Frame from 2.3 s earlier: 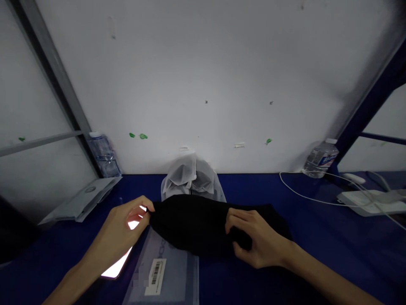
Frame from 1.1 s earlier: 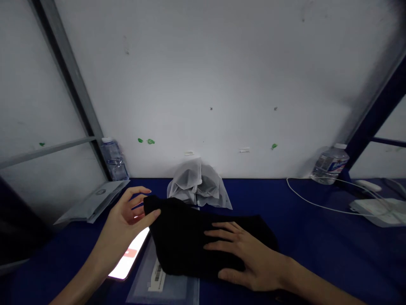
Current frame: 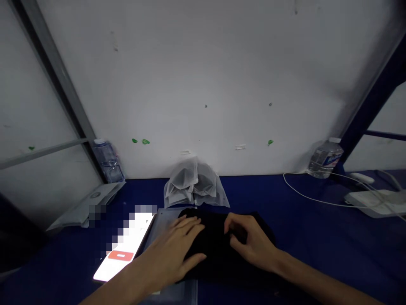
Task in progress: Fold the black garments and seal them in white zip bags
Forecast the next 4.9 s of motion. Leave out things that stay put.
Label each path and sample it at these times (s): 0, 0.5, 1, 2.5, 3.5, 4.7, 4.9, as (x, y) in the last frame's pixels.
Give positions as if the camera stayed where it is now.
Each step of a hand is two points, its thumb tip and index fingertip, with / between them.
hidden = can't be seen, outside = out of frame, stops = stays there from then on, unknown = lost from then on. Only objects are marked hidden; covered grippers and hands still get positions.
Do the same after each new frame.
black garment: (221, 246) (225, 246) (231, 252) (214, 243) (232, 245) (231, 232) (231, 231)
translucent white zip bag: (171, 286) (171, 286) (171, 286) (171, 286) (171, 286) (180, 247) (180, 243)
left hand: (205, 256)/(208, 228) (187, 229)/(186, 224) (194, 246)/(186, 232) (165, 219)/(178, 219) unknown
right hand: (234, 238)/(228, 236) (249, 216)/(243, 213) (254, 218)/(257, 217) (226, 284)/(212, 232) (250, 262)/(245, 235) (249, 247)/(235, 223) (248, 246)/(241, 227)

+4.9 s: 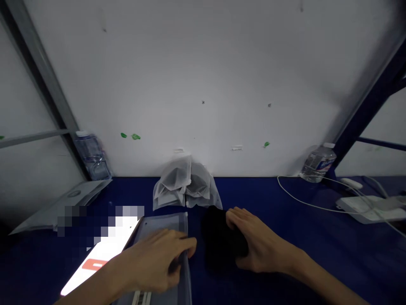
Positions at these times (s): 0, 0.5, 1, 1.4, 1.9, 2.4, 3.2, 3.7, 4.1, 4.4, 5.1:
black garment: (223, 239) (221, 232) (224, 239) (225, 244) (224, 239) (223, 240) (223, 237) (225, 236) (234, 231) (224, 244) (218, 246)
translucent white zip bag: (162, 261) (159, 259) (159, 264) (154, 265) (157, 264) (156, 262) (165, 264) (170, 257) (167, 265) (166, 263) (179, 276)
left hand: (173, 269)/(189, 264) (168, 268)/(184, 261) (164, 270)/(190, 257) (165, 273)/(181, 263) (169, 272)/(187, 256) (170, 266)/(183, 256) (175, 250)/(177, 254) (166, 241)/(173, 251) (174, 242)/(176, 251) (174, 236)/(179, 246) (175, 246)/(184, 261)
right hand: (241, 257)/(235, 235) (232, 256)/(228, 221) (236, 269)/(216, 217) (245, 278)/(217, 223) (235, 268)/(217, 214) (235, 270)/(218, 214) (234, 269)/(219, 214) (240, 251)/(219, 217) (248, 254)/(230, 207) (237, 272)/(218, 231) (236, 264)/(215, 227)

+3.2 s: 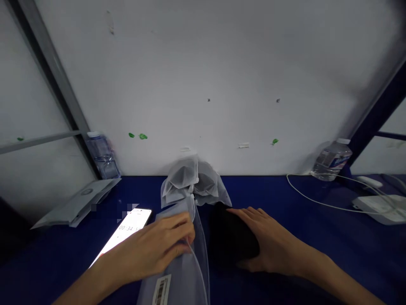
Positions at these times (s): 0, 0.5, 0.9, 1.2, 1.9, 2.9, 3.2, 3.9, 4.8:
black garment: (232, 235) (235, 233) (245, 229) (235, 242) (229, 244) (221, 245) (221, 244) (218, 241) (215, 243)
translucent white zip bag: (178, 259) (185, 253) (180, 260) (178, 257) (192, 270) (186, 257) (186, 257) (187, 259) (188, 260)
left hand: (185, 247)/(188, 251) (176, 237)/(184, 247) (184, 238)/(186, 248) (184, 233)/(189, 242) (185, 243)/(194, 257) (188, 237)/(195, 248) (189, 236)/(196, 245) (185, 233)/(190, 244) (185, 229)/(191, 243)
right hand: (245, 267)/(227, 212) (251, 250)/(228, 214) (259, 252)/(240, 205) (249, 270)/(228, 228) (248, 262)/(225, 224) (233, 255)/(219, 234) (229, 269)/(210, 236) (241, 255)/(215, 235) (236, 248)/(219, 230)

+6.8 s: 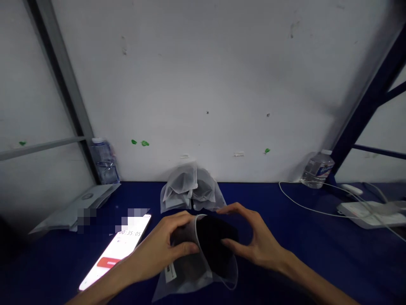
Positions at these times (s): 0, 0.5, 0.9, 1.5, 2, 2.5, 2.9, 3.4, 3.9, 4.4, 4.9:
black garment: (213, 244) (220, 240) (221, 236) (218, 222) (215, 226) (213, 235) (212, 232) (212, 233) (212, 231) (211, 235) (212, 236)
translucent white zip bag: (195, 263) (211, 263) (214, 259) (211, 239) (211, 239) (212, 248) stops
left hand: (202, 249)/(208, 230) (194, 234)/(197, 212) (196, 244)/(195, 245) (185, 216)/(186, 212) (186, 213)/(188, 208) (195, 255)/(202, 225) (199, 254)/(196, 242) (199, 249)/(197, 241) (198, 248)/(193, 238) (199, 257)/(187, 253) (200, 259)/(185, 255)
right hand: (225, 241)/(222, 215) (229, 221)/(235, 224) (231, 217)/(237, 217) (246, 217)/(240, 216) (236, 243)/(236, 233) (237, 249)/(236, 246) (234, 245)/(243, 252) (232, 245)/(237, 245) (232, 243)/(237, 238) (231, 245)/(239, 247) (231, 250)/(236, 250)

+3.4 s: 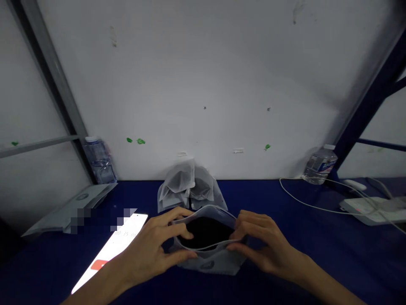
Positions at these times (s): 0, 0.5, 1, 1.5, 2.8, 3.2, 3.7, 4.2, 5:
black garment: (209, 235) (208, 233) (207, 237) (208, 238) (204, 239) (201, 241) (206, 236) (205, 234) (201, 227)
translucent white zip bag: (209, 251) (209, 251) (208, 253) (208, 253) (208, 252) (206, 251) (203, 253) (203, 253) (201, 247)
left hand: (194, 252)/(192, 243) (194, 251)/(188, 240) (195, 260)/(182, 256) (196, 262)/(179, 258) (190, 256)/(196, 244) (196, 277)/(205, 237) (197, 252)/(201, 245) (194, 247)/(195, 244) (191, 242)/(197, 221)
right hand: (230, 247)/(235, 247) (229, 245)/(235, 239) (229, 247)/(237, 250) (228, 253)/(234, 252) (227, 245)/(226, 226) (225, 247)/(222, 235) (223, 247)/(223, 241) (225, 242)/(224, 233) (229, 223)/(237, 220)

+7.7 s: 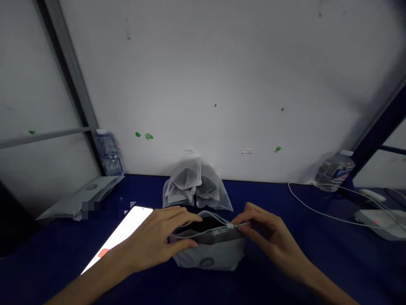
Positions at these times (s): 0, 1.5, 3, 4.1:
translucent white zip bag: (208, 247) (214, 249) (216, 252) (216, 252)
left hand: (196, 244)/(203, 222) (208, 259)/(202, 230) (206, 244)/(196, 243) (205, 243)/(198, 235)
right hand: (240, 224)/(234, 226) (226, 236)/(235, 231) (235, 229)/(231, 235) (233, 238)/(230, 216)

